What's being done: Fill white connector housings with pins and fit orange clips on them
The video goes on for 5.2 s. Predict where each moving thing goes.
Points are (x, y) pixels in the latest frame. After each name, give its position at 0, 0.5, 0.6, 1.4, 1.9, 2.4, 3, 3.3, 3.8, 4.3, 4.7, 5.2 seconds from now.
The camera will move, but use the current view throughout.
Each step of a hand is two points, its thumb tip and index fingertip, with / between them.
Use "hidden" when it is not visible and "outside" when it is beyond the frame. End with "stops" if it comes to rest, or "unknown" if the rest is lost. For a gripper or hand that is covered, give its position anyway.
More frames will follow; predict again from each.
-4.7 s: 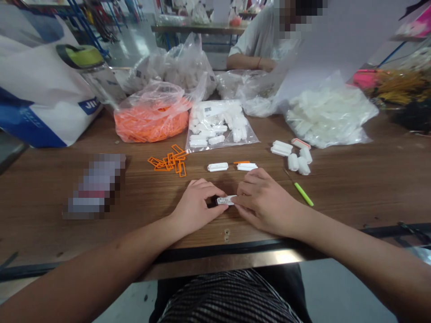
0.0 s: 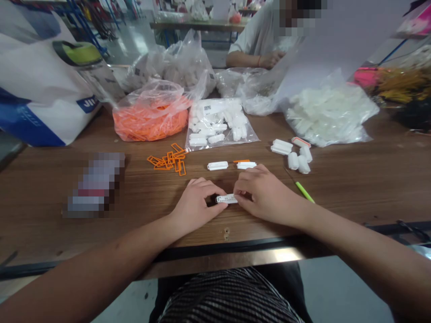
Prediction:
right hand: (237, 194)/(241, 201) (241, 195)/(240, 201) (241, 195)/(240, 201) (239, 197)/(244, 205) (240, 202)/(239, 206) (285, 190)/(286, 197) (285, 193)/(287, 198) (288, 185)/(288, 191) (285, 184)/(287, 190) (281, 187)/(281, 192) (255, 191)/(255, 197) (234, 197)/(236, 200)

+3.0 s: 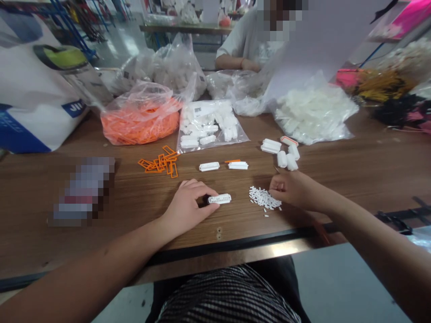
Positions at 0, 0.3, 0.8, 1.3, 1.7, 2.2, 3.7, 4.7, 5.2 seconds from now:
right hand: (275, 191)/(277, 195) (277, 183)/(278, 189) (274, 182)/(277, 188) (271, 186)/(272, 190) (245, 191)/(246, 196) (226, 197)/(227, 200) (273, 194)/(276, 201) (227, 197)/(229, 201) (228, 203)/(227, 205)

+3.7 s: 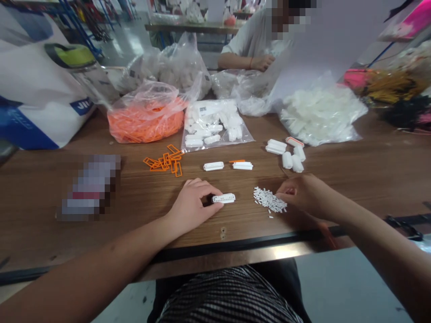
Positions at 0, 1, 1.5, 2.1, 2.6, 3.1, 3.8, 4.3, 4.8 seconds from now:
right hand: (278, 195)/(280, 202) (232, 197)/(233, 201) (233, 203)/(231, 205) (285, 195)/(292, 205) (282, 191)/(291, 201) (279, 193)/(284, 203) (240, 195)/(241, 201) (234, 196)/(235, 201) (244, 200)/(235, 195)

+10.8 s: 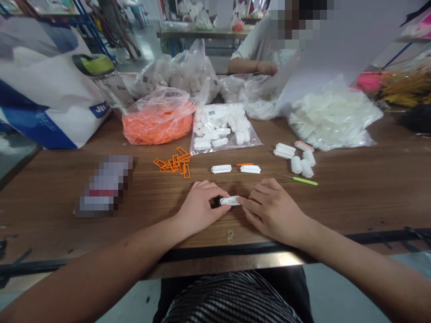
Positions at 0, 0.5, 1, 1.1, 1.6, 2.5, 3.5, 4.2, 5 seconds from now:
green-handled pick tool: (301, 180) (301, 180) (303, 180) (293, 173) (244, 175) (251, 173) (258, 179) (255, 184) (256, 182)
right hand: (246, 205)/(240, 203) (242, 203)/(239, 209) (298, 180)/(297, 182) (293, 177)/(290, 176) (256, 177)/(249, 176) (256, 176)/(250, 176) (252, 170)/(249, 182) (245, 180)/(242, 191) (248, 175)/(245, 190)

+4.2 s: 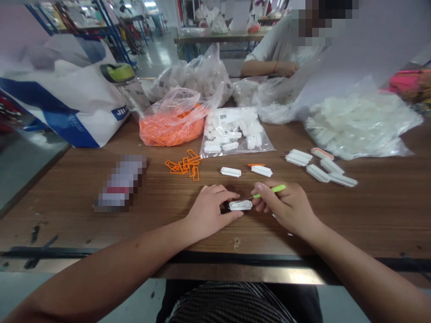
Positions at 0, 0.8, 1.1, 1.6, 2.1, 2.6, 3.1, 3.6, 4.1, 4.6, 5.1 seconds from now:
green-handled pick tool: (265, 192) (267, 190) (263, 192) (263, 193) (272, 190) (266, 192) (262, 205) (267, 196) (266, 195) (262, 195) (273, 193)
right hand: (255, 186)/(252, 198) (259, 182)/(254, 197) (255, 182)/(251, 196) (255, 185)/(252, 199) (252, 187)/(249, 203) (249, 188)/(248, 206) (247, 199)/(248, 215) (249, 194)/(246, 209) (249, 191)/(246, 206) (247, 191)/(245, 208) (254, 189)/(250, 204)

